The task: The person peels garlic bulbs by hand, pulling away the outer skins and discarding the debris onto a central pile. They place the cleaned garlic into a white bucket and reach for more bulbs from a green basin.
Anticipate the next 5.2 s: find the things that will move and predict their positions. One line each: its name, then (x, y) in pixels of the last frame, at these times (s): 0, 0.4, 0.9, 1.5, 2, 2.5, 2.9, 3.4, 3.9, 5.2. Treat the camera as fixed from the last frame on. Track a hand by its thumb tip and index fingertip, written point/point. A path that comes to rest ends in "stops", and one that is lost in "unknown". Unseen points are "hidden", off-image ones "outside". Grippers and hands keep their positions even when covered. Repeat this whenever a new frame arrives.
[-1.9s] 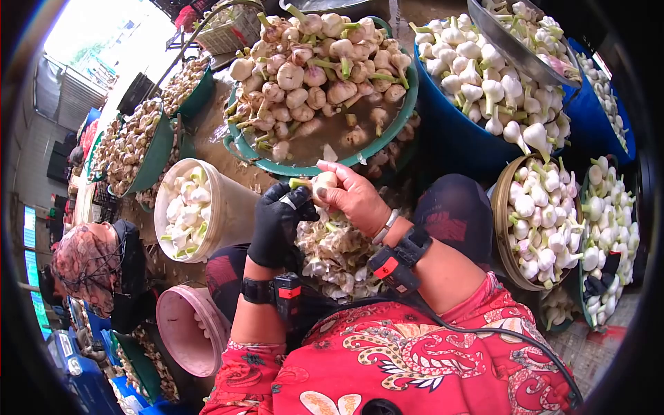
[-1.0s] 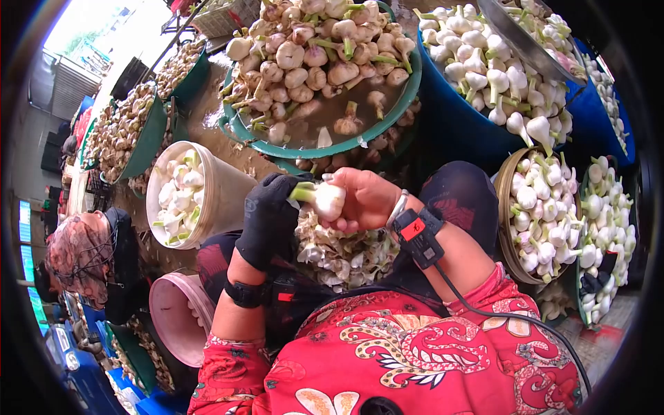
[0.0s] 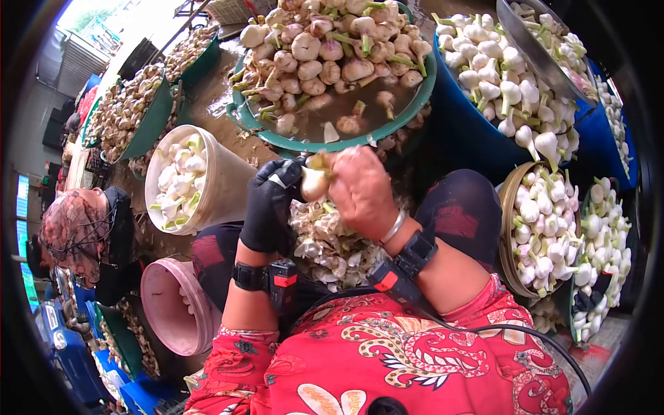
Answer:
large garlic bulb with green stem: (351, 123) (351, 123) (351, 123) (351, 123) (351, 123) (348, 110) (345, 146) (342, 176) (342, 180) (329, 179)
left hand: (294, 173)/(301, 167) (286, 177)/(293, 167) (300, 178)/(303, 166) (281, 179)/(285, 172) (161, 169)/(163, 160) (355, 125)/(351, 115) (316, 148)/(325, 143) (310, 184)/(316, 174) (284, 179)/(292, 166) (305, 172)/(307, 160)
right hand: (334, 182)/(325, 165) (331, 175)/(331, 171) (334, 196)/(337, 191) (320, 190)/(317, 178) (335, 193)/(339, 191) (366, 160)/(363, 153) (325, 172)/(335, 131) (344, 154)/(323, 164) (344, 167)/(323, 164) (332, 183)/(336, 172)

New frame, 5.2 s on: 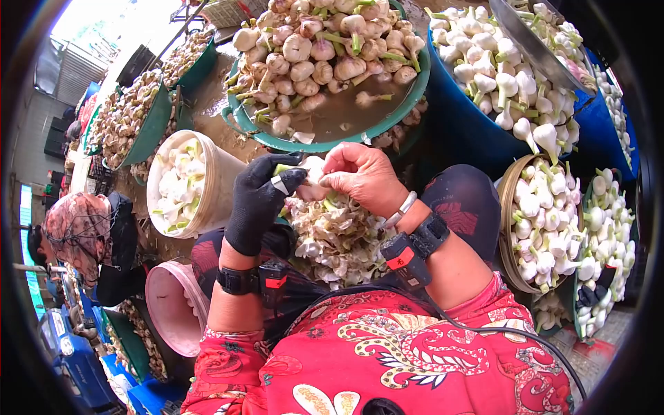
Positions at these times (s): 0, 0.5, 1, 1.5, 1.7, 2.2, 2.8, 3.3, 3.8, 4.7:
large garlic bulb with green stem: (313, 179) (292, 173) (305, 168) (315, 169) (299, 167) (308, 168) (271, 173) hidden hidden hidden
small garlic bulb with thin stem: (364, 100) (364, 100) (364, 100) (364, 100) (364, 100) (364, 100) (364, 100) (364, 100) (365, 106) (329, 159)
left hand: (296, 173)/(298, 160) (264, 163)/(284, 167) (289, 173)/(289, 160) (299, 177)/(299, 167) (281, 174)/(285, 162) (291, 179)/(302, 168) (259, 184)/(268, 172) (215, 146)/(218, 135) (366, 115)/(371, 100) (302, 155)/(316, 149)
right hand: (323, 183)/(327, 172) (330, 205)/(335, 206) (319, 169)/(323, 171) (335, 169)/(336, 175) (332, 169)/(329, 168) (335, 160)/(334, 165) (311, 170)/(314, 173) (322, 180)/(327, 179) (373, 135)/(380, 114) (330, 157)/(323, 144)

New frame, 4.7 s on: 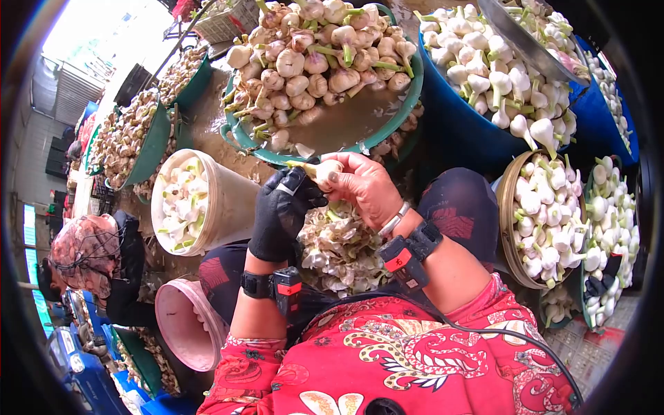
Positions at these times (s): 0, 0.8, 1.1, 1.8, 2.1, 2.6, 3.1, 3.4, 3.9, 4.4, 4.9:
small garlic bulb with thin stem: (328, 174) (332, 209) (326, 199) (324, 191) (325, 194) (319, 196) (318, 204) (313, 204) (311, 209) (149, 266) hidden
left hand: (301, 172)/(314, 165) (317, 200)/(319, 188) (304, 200)/(309, 184) (305, 194)/(305, 176) (311, 194)/(311, 177) (295, 191)/(301, 177) (302, 201)/(304, 186) (284, 200)/(292, 183) (291, 202)/(293, 191) (135, 270)/(134, 263) (252, 127)/(251, 116)
right hand: (329, 173)/(322, 160) (332, 191)/(321, 208) (334, 183)/(323, 185) (335, 195)/(330, 183) (341, 198)/(340, 194) (336, 195)/(329, 187) (337, 209)/(340, 205) (334, 198)/(331, 193) (335, 219)/(338, 216) (350, 220)/(350, 219) (351, 196)/(341, 181)

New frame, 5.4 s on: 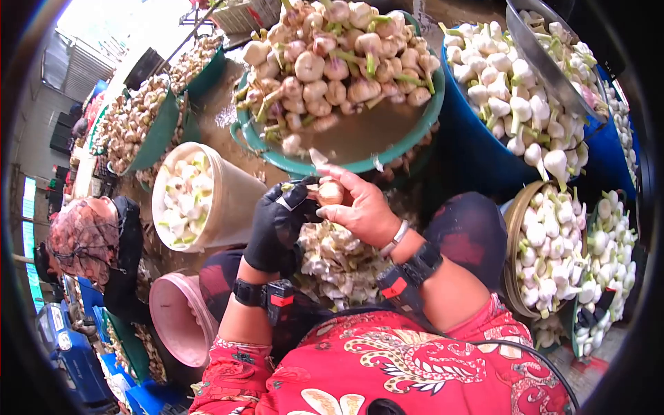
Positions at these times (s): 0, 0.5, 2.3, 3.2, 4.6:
pinkish garlic bulb: (330, 193) (344, 200) (278, 207) hidden hidden
garlic bulb with pale stem: (292, 144) (292, 144) (292, 144) (293, 143) (346, 201)
left hand: (299, 190)/(314, 186) (319, 210)/(328, 210) (251, 214)/(254, 198) (282, 156)/(276, 149) (313, 210)/(325, 207)
right hand: (320, 213)/(317, 168) (340, 212)/(340, 183) (369, 196)/(365, 192) (339, 203)/(334, 192) (344, 207)/(341, 176)

